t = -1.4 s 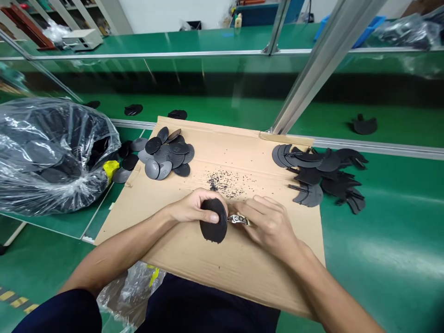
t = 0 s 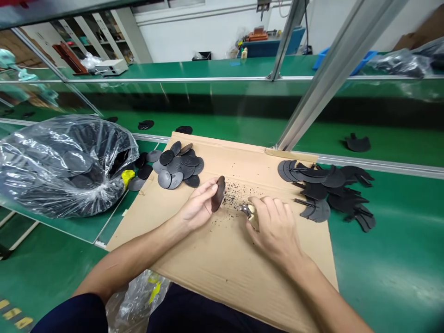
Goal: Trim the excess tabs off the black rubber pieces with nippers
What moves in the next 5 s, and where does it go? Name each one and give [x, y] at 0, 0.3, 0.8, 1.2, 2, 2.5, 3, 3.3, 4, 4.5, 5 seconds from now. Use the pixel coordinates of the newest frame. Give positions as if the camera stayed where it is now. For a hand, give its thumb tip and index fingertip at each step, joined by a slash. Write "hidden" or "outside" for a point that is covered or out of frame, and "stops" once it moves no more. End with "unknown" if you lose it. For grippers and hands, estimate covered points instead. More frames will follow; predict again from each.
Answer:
nippers with cream handles: [248, 211] [243, 212] [243, 212] [244, 214] [273, 207] [251, 233] [246, 238] [247, 229] [241, 228] [245, 227] [250, 224]
stack of black rubber pieces: [219, 193] [225, 202] [227, 206] [228, 207] [234, 206] [237, 218] [237, 216] [235, 199] [218, 137] [210, 135] [210, 135]
left hand: [222, 184]/[220, 179] [228, 193]/[227, 189] [229, 196]/[229, 192] [231, 196]/[230, 191] [231, 203]/[226, 199] [233, 211]/[240, 207] [236, 211]/[236, 204] [234, 195]/[234, 192] [222, 136]/[222, 138] [312, 135]/[307, 135] [328, 142]/[330, 141]
right hand: [252, 212]/[247, 197] [251, 211]/[243, 200] [251, 211]/[242, 201] [252, 212]/[242, 207] [258, 206]/[258, 195] [257, 218]/[245, 221] [255, 220]/[244, 224] [260, 217]/[243, 217] [251, 223]/[244, 221] [256, 221]/[250, 217] [262, 219]/[254, 214]

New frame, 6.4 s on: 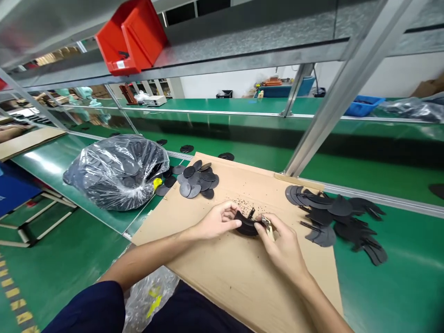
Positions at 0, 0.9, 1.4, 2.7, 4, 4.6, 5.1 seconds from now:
nippers with cream handles: [267, 227] [278, 226] [272, 231] [266, 237] [262, 239] [260, 237] [258, 244]
stack of curved black rubber pieces with tabs: [246, 225] [252, 220] [251, 231] [249, 231] [246, 234] [240, 236] [238, 245]
oval black rubber piece: hidden [182, 190] [242, 216] [241, 223] [237, 226] [234, 231] [231, 238]
left hand: [242, 220]/[240, 214] [184, 193]/[184, 186] [247, 217]/[247, 209] [245, 227]/[241, 222] [247, 231]/[250, 229] [242, 226]/[247, 229] [244, 233]/[244, 235]
right hand: [257, 220]/[256, 219] [267, 217]/[266, 218] [259, 223]/[259, 222] [251, 231]/[249, 229] [254, 231]/[247, 231] [251, 231]/[245, 227] [251, 234]/[245, 236]

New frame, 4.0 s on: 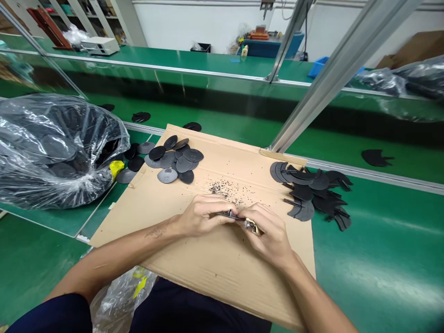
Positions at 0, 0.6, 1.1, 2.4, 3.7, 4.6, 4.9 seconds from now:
nippers with cream handles: [251, 226] [249, 223] [246, 231] [269, 216] [245, 210] [245, 204] [245, 203]
stack of curved black rubber pieces with tabs: [232, 216] [226, 218] [223, 227] [240, 255] [218, 203] [220, 208] [220, 196]
oval black rubber piece: [223, 214] [220, 220] [217, 228] [232, 249] [214, 206] [216, 206] [217, 193]
left hand: [236, 219]/[238, 215] [230, 216]/[234, 216] [232, 222]/[231, 223] [240, 261]/[255, 258] [224, 196]/[230, 187] [228, 203]/[224, 193] [225, 190]/[219, 185]
right hand: [242, 217]/[235, 219] [239, 218]/[233, 214] [240, 220]/[233, 224] [250, 211]/[256, 196] [241, 210]/[239, 200] [245, 203]/[245, 196] [248, 202]/[247, 193]

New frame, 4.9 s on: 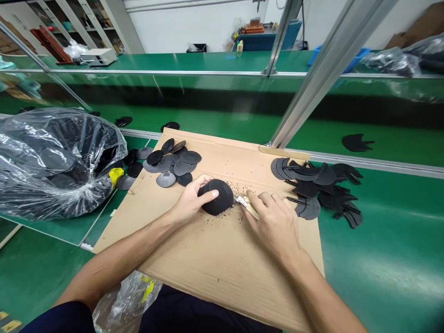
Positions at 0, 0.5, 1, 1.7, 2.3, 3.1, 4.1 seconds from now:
nippers with cream handles: [245, 203] [241, 208] [236, 209] [238, 207] [244, 202] [245, 224] [254, 210]
stack of curved black rubber pieces with tabs: [217, 198] [215, 193] [218, 197] [223, 201] [223, 199] [230, 207] [231, 127]
oval black rubber piece: [214, 195] [213, 193] [217, 193] [221, 194] [217, 193] [225, 203] [227, 127]
left hand: [222, 192]/[216, 187] [215, 187]/[218, 179] [219, 189]/[220, 186] [221, 191]/[220, 189] [217, 192]/[219, 185] [226, 210]/[226, 199] [224, 125]/[231, 125]
right hand: [248, 202]/[247, 193] [239, 208]/[240, 196] [237, 208]/[238, 198] [246, 204]/[240, 200] [243, 201]/[246, 193] [244, 215]/[242, 217] [255, 206]/[251, 198]

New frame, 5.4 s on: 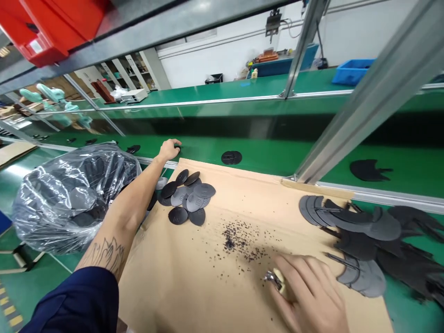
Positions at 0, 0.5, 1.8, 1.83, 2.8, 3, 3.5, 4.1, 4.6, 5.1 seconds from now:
nippers with cream handles: [275, 279] [245, 292] [295, 282] [293, 279] [294, 291] [293, 295] [286, 296] [250, 330] [296, 289] [293, 287]
stack of black rubber pieces: [176, 146] [159, 153] stops
stack of curved black rubber pieces with tabs: hidden [340, 229] [263, 252] [261, 253] [260, 274] [257, 281] [254, 274] [251, 270] [258, 280] [257, 279]
oval black rubber piece: hidden hidden hidden hidden [176, 221] [223, 247] [220, 235] [232, 256] [236, 250] [238, 260]
left hand: [179, 150]/[181, 145] [326, 215]/[326, 218] [248, 255]/[246, 228] [247, 265]/[246, 234] [183, 221]/[176, 221] [223, 252]/[225, 240] [222, 239]/[226, 222] [246, 269]/[245, 267] [235, 262]/[247, 254] [238, 265]/[241, 252]
right hand: [276, 270]/[267, 259] [255, 292]/[254, 281] [265, 271]/[276, 246] [265, 271]/[276, 246] [271, 275]/[281, 288] [268, 279]/[271, 284] [265, 279]/[266, 282] [252, 299]/[240, 289] [266, 272]/[271, 266] [263, 271]/[273, 271]

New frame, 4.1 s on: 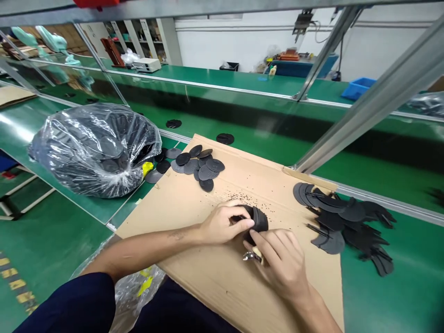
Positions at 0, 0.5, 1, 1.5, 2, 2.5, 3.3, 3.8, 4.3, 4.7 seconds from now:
nippers with cream handles: [253, 257] [290, 237] [288, 235] [286, 240] [286, 239] [288, 237] [273, 246] [271, 248] [269, 249] [270, 252]
stack of curved black rubber pieces with tabs: [257, 223] [261, 230] [261, 229] [258, 231] [258, 230] [264, 230] [254, 231] [254, 232] [254, 236] [255, 237]
oval black rubber piece: [242, 214] [247, 209] [248, 216] [248, 221] [245, 221] [245, 219] [245, 225] [245, 227] [245, 231] [247, 234]
left hand: [255, 221]/[251, 223] [247, 216]/[255, 213] [247, 219]/[250, 211] [249, 225]/[248, 214] [248, 224]/[245, 215] [249, 223]/[250, 214] [248, 230]/[263, 214] [252, 231]/[263, 225] [249, 234]/[258, 230] [249, 235]/[259, 232]
right hand: [255, 241]/[248, 233] [270, 224]/[272, 223] [267, 223]/[273, 227] [265, 225]/[270, 230] [265, 225]/[268, 228] [266, 225]/[271, 228] [258, 233]/[257, 233] [258, 237]/[254, 233] [260, 238]/[254, 235] [259, 238]/[255, 238]

